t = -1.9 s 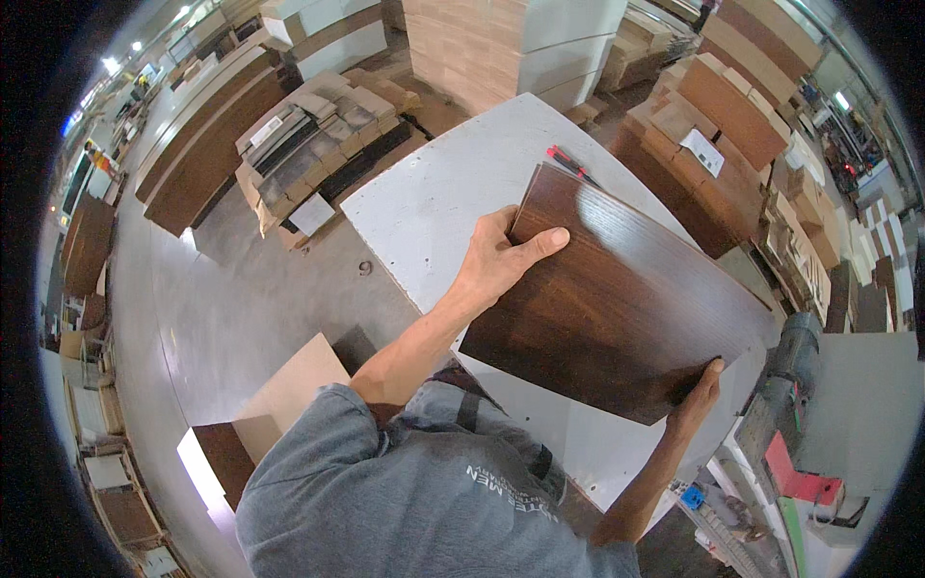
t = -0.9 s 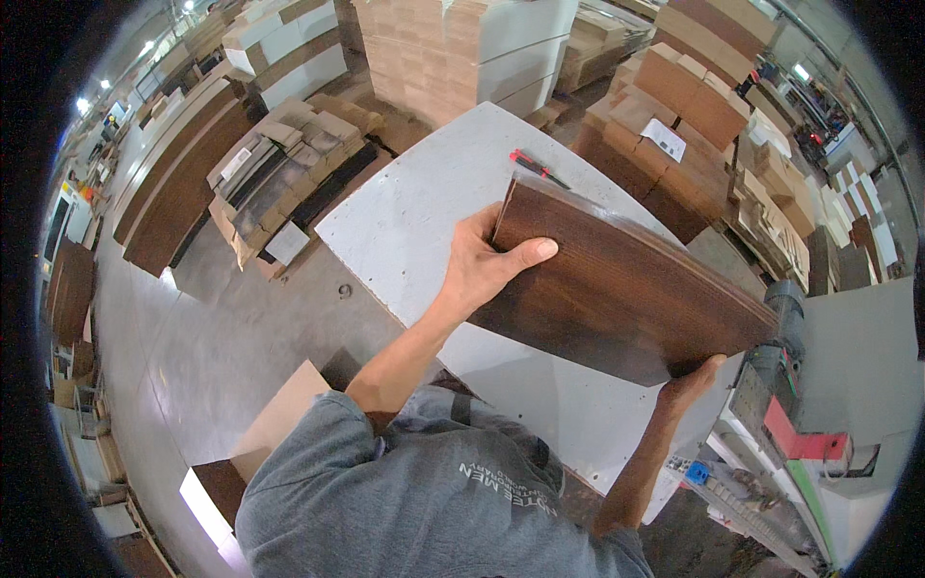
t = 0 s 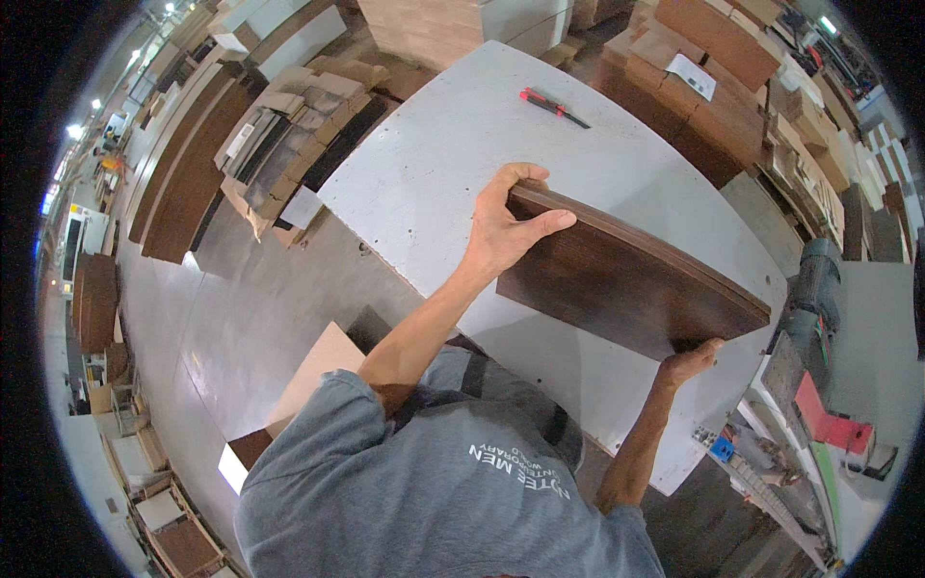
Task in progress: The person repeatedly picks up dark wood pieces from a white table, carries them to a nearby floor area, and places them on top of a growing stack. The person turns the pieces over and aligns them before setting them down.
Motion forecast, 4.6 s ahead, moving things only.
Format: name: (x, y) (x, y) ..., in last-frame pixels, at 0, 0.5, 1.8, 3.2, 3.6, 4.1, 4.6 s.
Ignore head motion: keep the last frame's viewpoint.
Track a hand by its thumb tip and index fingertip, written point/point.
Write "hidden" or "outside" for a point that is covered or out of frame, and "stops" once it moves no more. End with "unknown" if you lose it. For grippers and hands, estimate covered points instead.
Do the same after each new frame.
bundle of dark wood panels: (624, 275) (622, 288) (651, 296) (379, 272) (294, 276) (239, 222) (190, 266)
left hand: (573, 219)/(542, 177) (540, 212)/(536, 182) (573, 244)/(568, 206) (305, 328)/(292, 305) (261, 340)/(255, 341) (217, 271)/(216, 279) (177, 297)/(189, 310)
right hand: (720, 344)/(707, 321) (712, 345)/(699, 334) (714, 365)/(715, 341) (524, 285)/(526, 259) (376, 211)/(389, 231) (290, 148)/(303, 166) (193, 192)/(211, 191)

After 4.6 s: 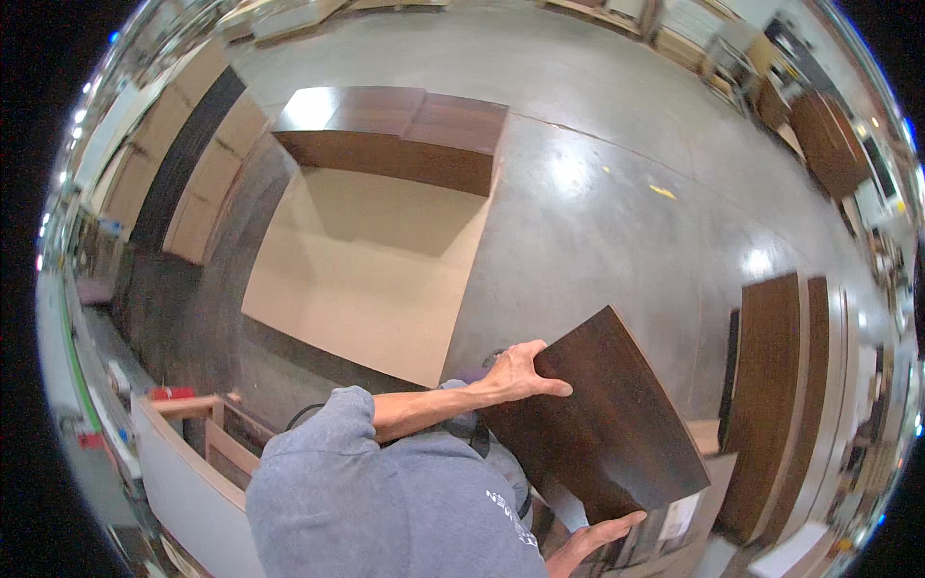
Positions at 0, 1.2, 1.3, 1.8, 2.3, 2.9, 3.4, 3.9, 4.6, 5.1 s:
bundle of dark wood panels: (596, 419) (548, 164) (536, 155) (489, 139) (480, 152) (463, 140) (459, 138) (457, 138) (453, 137) (452, 127)
left hand: (566, 389)/(553, 362) (509, 160)/(486, 172) (500, 146)/(476, 158) (464, 126)/(443, 131) (442, 138)/(424, 143) (457, 154)/(450, 165) (468, 155)/(465, 165) (476, 150)/(468, 165) (461, 143)/(453, 159) (413, 138)/(401, 155)
right hand: (644, 514)/(638, 501) (610, 162)/(604, 170) (597, 161)/(594, 168) (540, 154)/(541, 163) (520, 151)/(522, 161) (506, 144)/(511, 155) (506, 138)/(511, 145) (494, 110)/(497, 116) (492, 110)/(494, 116) (420, 92)/(421, 103)

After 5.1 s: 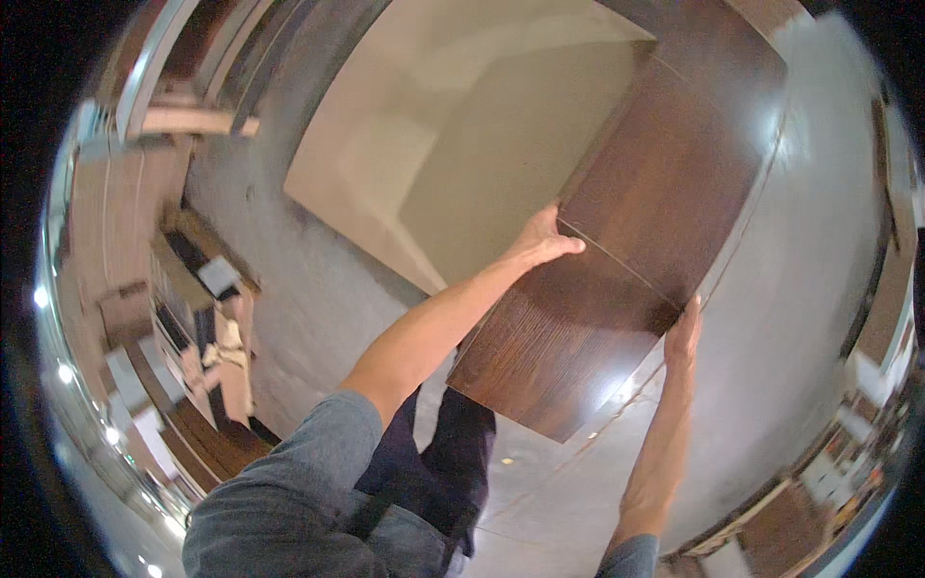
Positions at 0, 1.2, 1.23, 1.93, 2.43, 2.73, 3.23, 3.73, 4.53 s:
left hand: (580, 245)/(564, 208) (518, 349)/(494, 307) (519, 348)/(495, 306) (577, 265)/(555, 231) (574, 267)/(549, 227) (510, 278)/(496, 253) (357, 440)/(353, 443) (298, 425)/(302, 423) (271, 393)/(279, 393)
right hand: (699, 299)/(687, 285) (644, 374)/(625, 367) (642, 374)/(624, 367) (691, 313)/(672, 304) (681, 313)/(663, 306) (657, 389)/(642, 379) (516, 463)/(519, 456) (439, 451)/(438, 457) (232, 288)/(238, 295)

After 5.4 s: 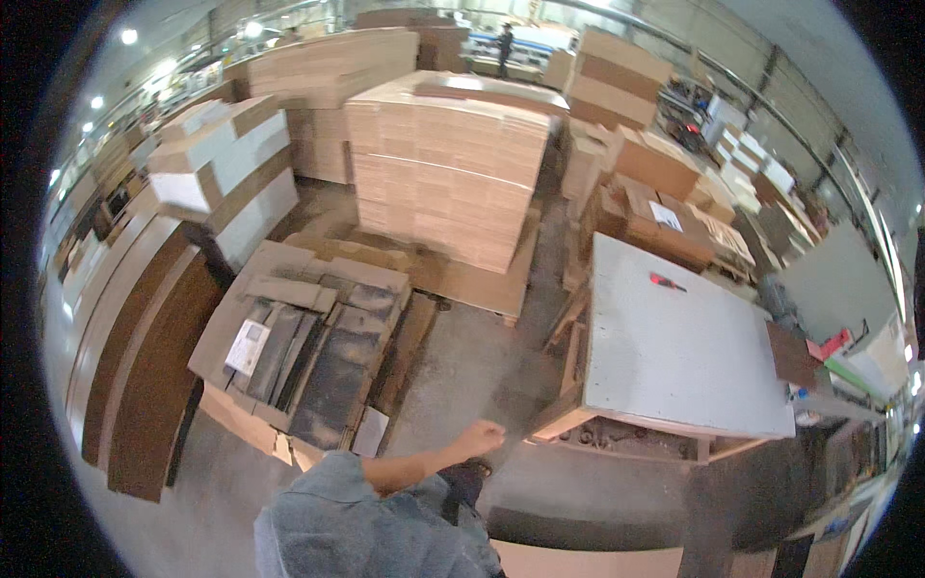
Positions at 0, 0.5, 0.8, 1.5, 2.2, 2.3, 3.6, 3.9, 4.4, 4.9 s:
dark wood panel: hidden hidden (813, 355) (813, 355) (813, 355) (813, 355) (788, 355) (791, 344) (788, 376) (770, 346)
left hand: (503, 439)/(504, 437) (626, 351)/(631, 333) (616, 356)/(620, 339) (641, 345)/(636, 331) (687, 365)/(685, 350) (689, 364)/(686, 350) (774, 354)/(764, 354) (787, 346)/(784, 333) (787, 357)/(796, 338) (737, 338)/(728, 332)
right hand: (528, 556)/(519, 560) (517, 549)/(512, 550) (491, 540)/(482, 541) (636, 538)/(629, 539) (755, 452)/(750, 453) (782, 419)/(777, 419) (803, 391)/(792, 387) (789, 371)/(780, 362) (784, 372)/(778, 369) (772, 393)/(762, 397)

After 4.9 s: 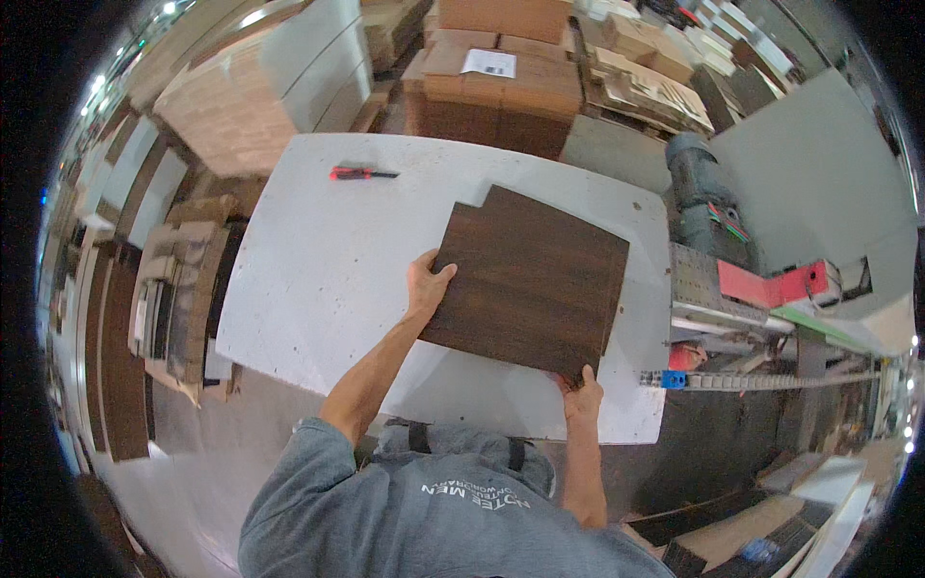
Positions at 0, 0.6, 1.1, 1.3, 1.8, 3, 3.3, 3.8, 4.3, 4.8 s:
dark wood panel: (520, 293) (537, 273) (526, 278) (480, 311) (492, 323) (419, 318) (419, 318) (419, 318) (419, 318) hidden
dark wood panel: hidden (797, 365) (797, 365) (797, 365) (797, 365) (588, 343) (561, 325) (592, 386) (584, 384) (493, 307)
left hand: (455, 266)/(445, 254) (460, 321)/(453, 271) (452, 308)/(449, 280) (412, 348)/(406, 317) (371, 350)/(369, 320) (505, 303)/(502, 297) (476, 336)/(474, 324) (524, 451)/(534, 442) (517, 459)/(535, 446) (404, 280)/(376, 259)
right hand: (594, 364)/(579, 363) (580, 363)/(614, 339) (580, 361)/(612, 332) (545, 390)/(577, 360) (536, 391)/(559, 366) (568, 376)/(570, 368) (642, 357)/(632, 333) (657, 341)/(644, 321) (651, 339)/(638, 319) (583, 368)/(573, 349)

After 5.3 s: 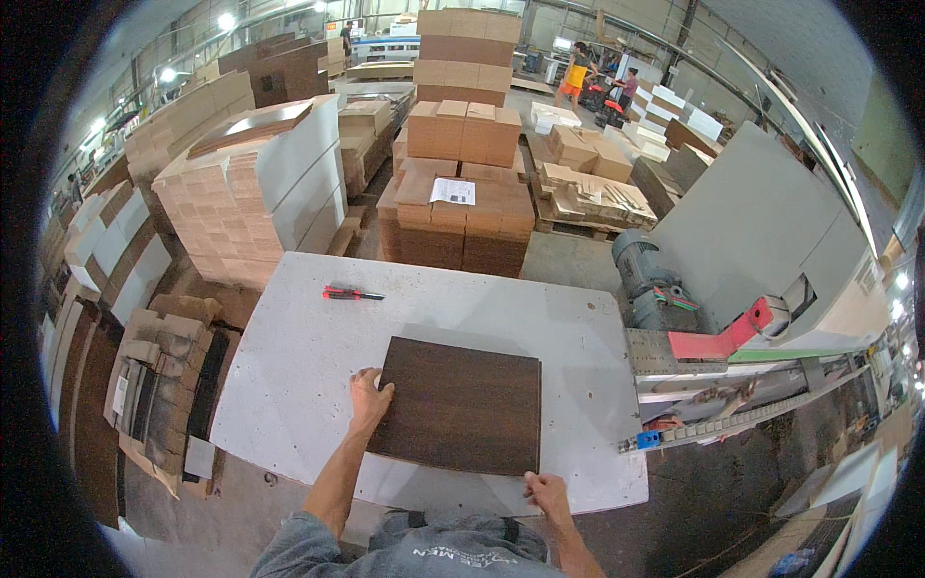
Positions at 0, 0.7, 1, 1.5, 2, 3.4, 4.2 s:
dark wood panel: (460, 406) (458, 406) (461, 411) (462, 413) (458, 405) (450, 405) (434, 407)
dark wood panel: hidden hidden hidden hidden (761, 357) (675, 361) (594, 382)
left hand: (389, 385)/(374, 369) (389, 459)/(371, 416) (404, 454)/(387, 415) (395, 465)/(383, 426) (362, 457)/(355, 427) (373, 434)/(365, 424) (551, 390)/(549, 389)
right hand: (525, 476)/(532, 479) (516, 476)/(539, 445) (528, 472)/(540, 447) (523, 479)/(538, 449) (519, 468)/(534, 448) (649, 392)/(635, 387) (536, 451)/(532, 443)

